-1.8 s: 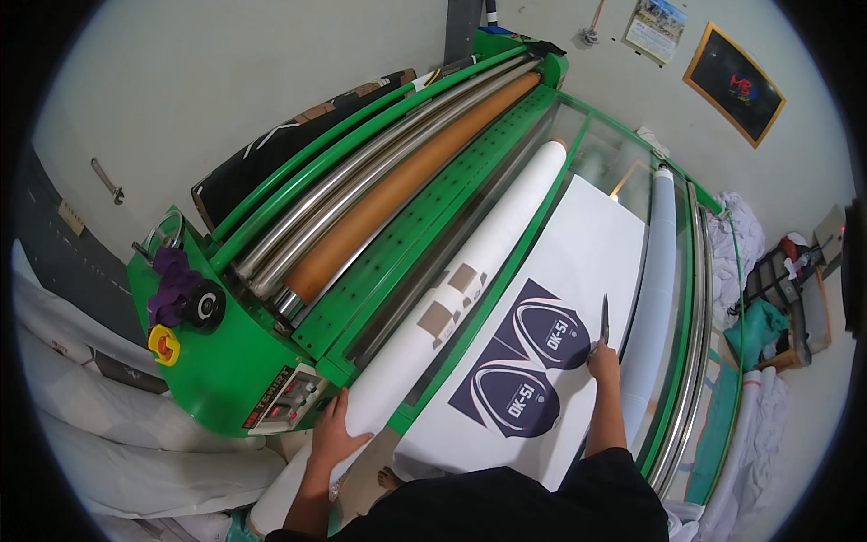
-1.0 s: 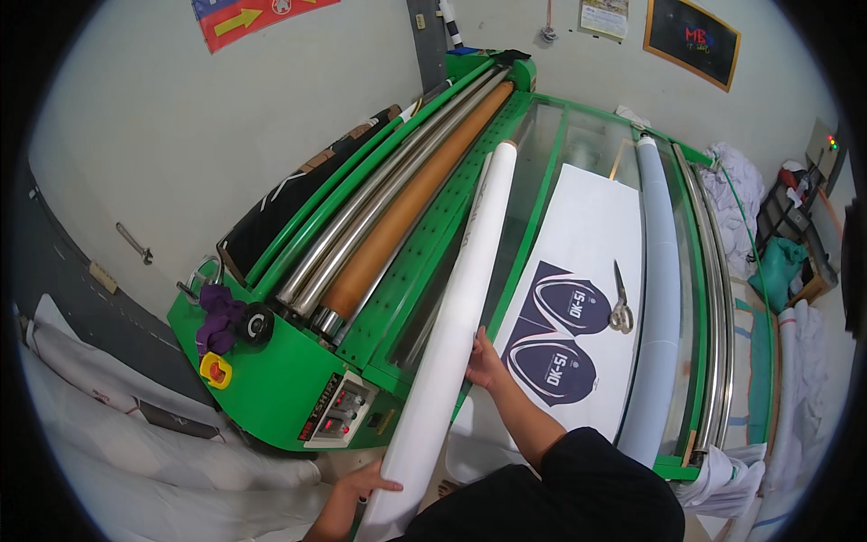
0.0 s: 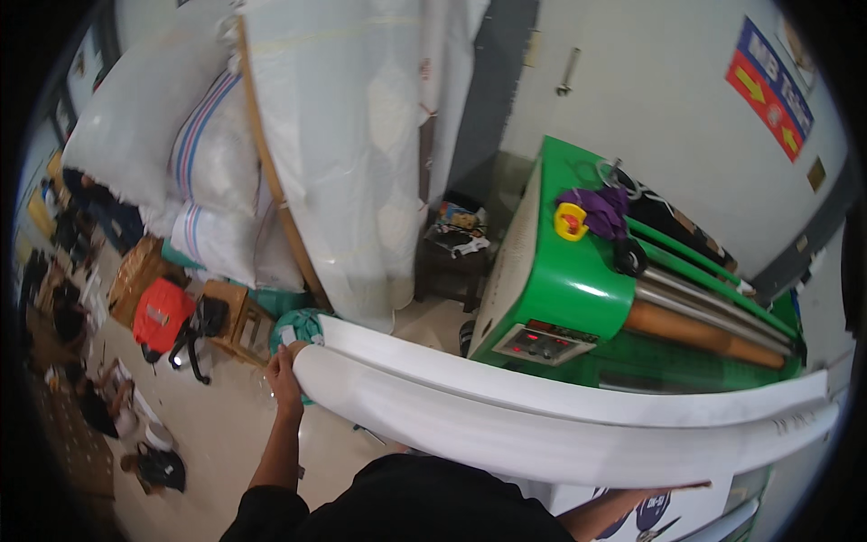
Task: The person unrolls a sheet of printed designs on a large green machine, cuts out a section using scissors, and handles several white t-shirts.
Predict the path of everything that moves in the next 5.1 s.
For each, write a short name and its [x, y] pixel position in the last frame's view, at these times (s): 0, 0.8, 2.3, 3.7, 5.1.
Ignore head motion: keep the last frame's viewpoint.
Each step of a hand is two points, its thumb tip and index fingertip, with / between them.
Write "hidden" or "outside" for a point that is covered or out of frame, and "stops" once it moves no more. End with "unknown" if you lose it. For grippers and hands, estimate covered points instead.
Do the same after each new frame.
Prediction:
long white roll of printed paper: [555, 436] [575, 484] [451, 45] [410, 119] [412, 108]
left hand: [282, 348]/[296, 352] [421, 407]/[420, 416] unknown

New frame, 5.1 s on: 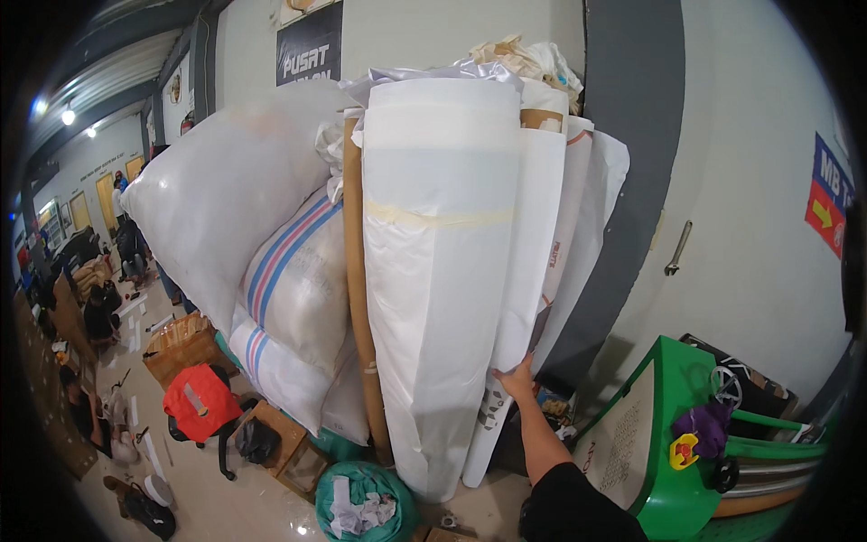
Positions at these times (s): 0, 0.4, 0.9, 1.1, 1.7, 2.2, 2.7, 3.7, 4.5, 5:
long white roll of printed paper: [522, 291] [516, 297] [493, 332] stops
left hand: outside outside outside outside/[311, 540] [400, 518]/[398, 512] outside unknown
right hand: [491, 371]/[523, 352] [488, 372]/[521, 354] [503, 426]/[522, 413] [503, 465]/[521, 454] outside unknown

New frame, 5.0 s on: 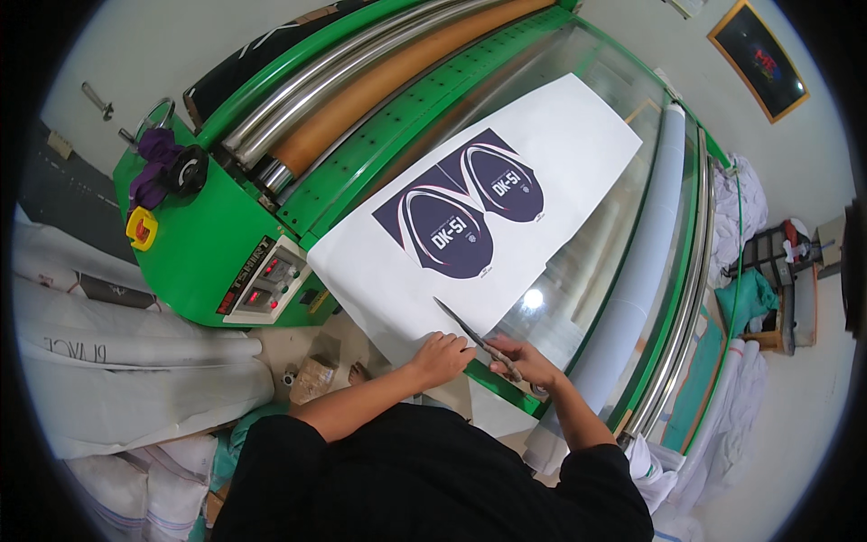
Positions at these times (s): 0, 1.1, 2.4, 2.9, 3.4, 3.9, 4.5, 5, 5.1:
large metal scissors: [484, 343] [401, 257] [510, 245] [501, 253] [525, 265] [516, 272] [556, 258] [673, 286] [699, 330]
paper sheet with DK-51 designs: [474, 203] [481, 212] [441, 211] [438, 213] [436, 226] [447, 204] [459, 206] [485, 229] [496, 246]
short blank paper offcut: hidden [381, 307] [499, 415] [499, 415] hidden hidden hidden hidden hidden
left hand: [463, 361]/[463, 358] [464, 384]/[465, 375] [423, 311]/[412, 270] [388, 266]/[383, 237] [474, 259]/[459, 211] [447, 267]/[471, 223] [433, 265]/[470, 231] [463, 296]/[506, 257] [468, 309]/[516, 272]
right hand: [490, 368]/[485, 343] [399, 271]/[404, 250] [508, 286]/[527, 249] [485, 287]/[518, 258] [498, 294]/[536, 281] [486, 302]/[531, 289] [540, 301]/[580, 280] [648, 348]/[701, 319] [670, 373]/[722, 352]

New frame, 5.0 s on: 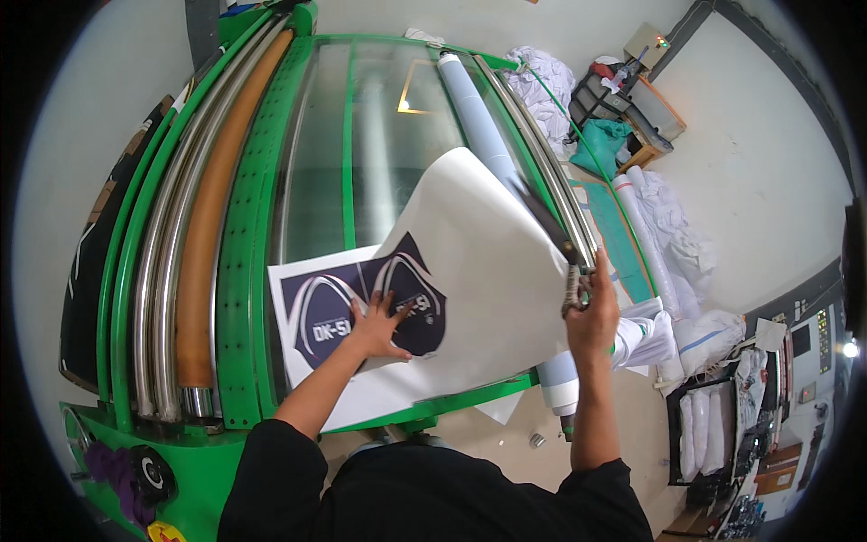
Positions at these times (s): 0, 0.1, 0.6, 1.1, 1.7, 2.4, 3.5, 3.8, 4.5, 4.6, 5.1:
large metal scissors: [566, 251] [606, 260] [590, 323] [495, 438] [476, 414] [472, 379] [482, 328] [513, 315] [589, 495] [583, 501] [631, 405]
paper sheet with DK-51 designs: [393, 318] [411, 323] [415, 326] [376, 325] [384, 323] [380, 332] [358, 322] [369, 306] [381, 298] [392, 302] [387, 292]
large blank paper offcut: hidden hidden hidden hidden hidden hidden [504, 308] [504, 299] [518, 481] [505, 481] [513, 389]
left hand: [407, 360]/[409, 303] [418, 364]/[426, 308] [394, 366]/[414, 308] [363, 365]/[382, 306] [453, 403]/[455, 388] [452, 399]/[455, 396] [372, 356]/[357, 317] [391, 318]/[364, 289] [417, 312]/[389, 284] [442, 325]/[425, 296] [508, 374]/[507, 346]
right hand: [575, 291]/[601, 248] [604, 291]/[632, 252] [582, 360]/[605, 333] [497, 465]/[495, 441] [474, 442]/[474, 421] [466, 399]/[467, 383] [481, 363]/[496, 328] [505, 349]/[528, 319] [573, 514]/[594, 506] [566, 518]/[587, 509] [606, 426]/[622, 406]

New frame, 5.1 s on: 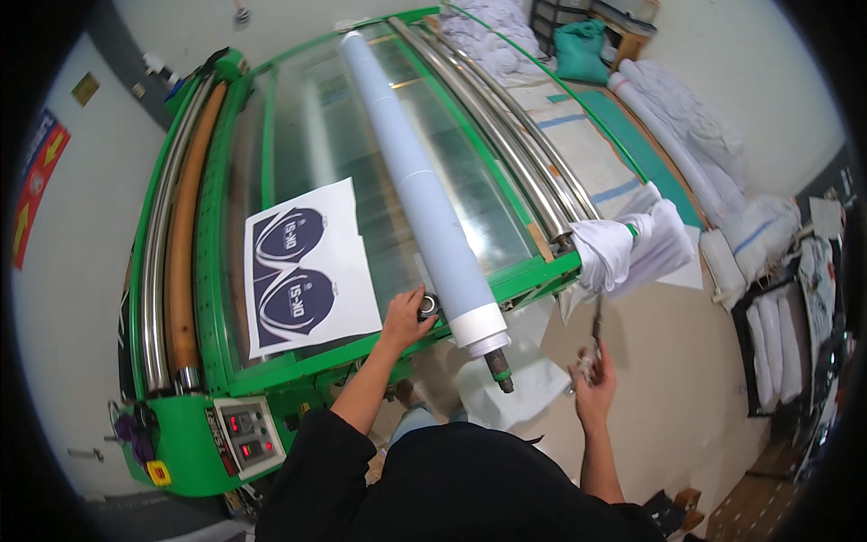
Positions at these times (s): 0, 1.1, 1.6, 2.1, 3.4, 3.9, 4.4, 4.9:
large metal scissors: [593, 341] [368, 272] stops
small metal ring: [427, 305] [352, 410] [377, 362] [417, 287] hidden hidden hidden hidden
white t-shirt fabric piece: hidden hidden hidden hidden [617, 238] [632, 239] [581, 250] [555, 262]
left hand: [434, 318]/[422, 287] [364, 414]/[357, 402] [388, 371]/[376, 346] [422, 297]/[412, 275] [421, 413]/[407, 412] [370, 398]/[356, 398] [534, 255]/[557, 261] [568, 239]/[579, 239]
right hand: [570, 373]/[596, 342] [393, 304]/[384, 280] [428, 390]/[425, 365] [536, 417]/[550, 395] [619, 250]/[629, 250] [652, 237]/[650, 237] [607, 293]/[591, 260] [610, 329]/[607, 322]

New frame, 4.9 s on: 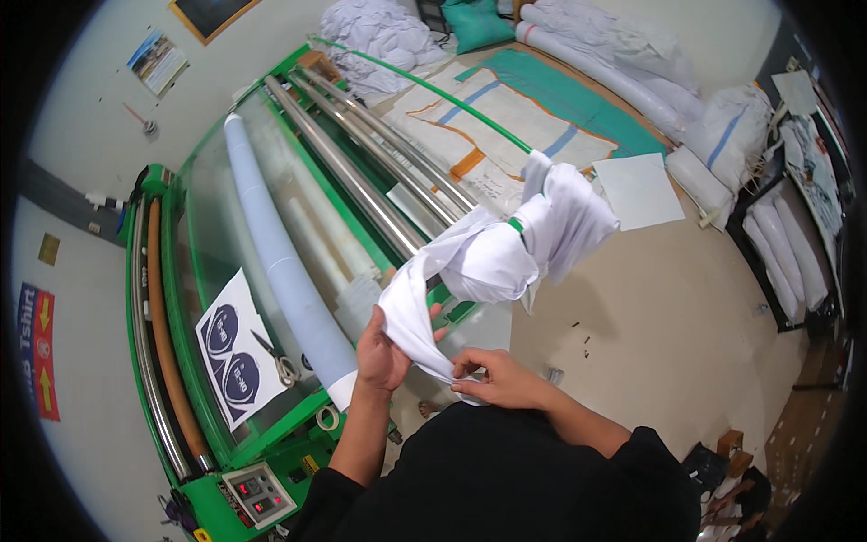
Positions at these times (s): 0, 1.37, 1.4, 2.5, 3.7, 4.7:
white t-shirt fabric piece: [409, 309] [462, 234] [468, 223] [482, 234] [452, 327] [452, 327]
white t-shirt fabric piece: [569, 210] [569, 210] [569, 210] [569, 200] [530, 170] [421, 101]
left hand: [375, 304]/[408, 287] [407, 162]/[422, 160] [414, 155]/[429, 154] [461, 247]/[451, 242] [343, 169]/[361, 135] [201, 42]/[200, 30]
right hand: [456, 386]/[460, 373] [533, 286]/[531, 267] [538, 277]/[536, 259] [573, 159]/[574, 159] [800, 115]/[774, 112] [643, 101]/[645, 71]

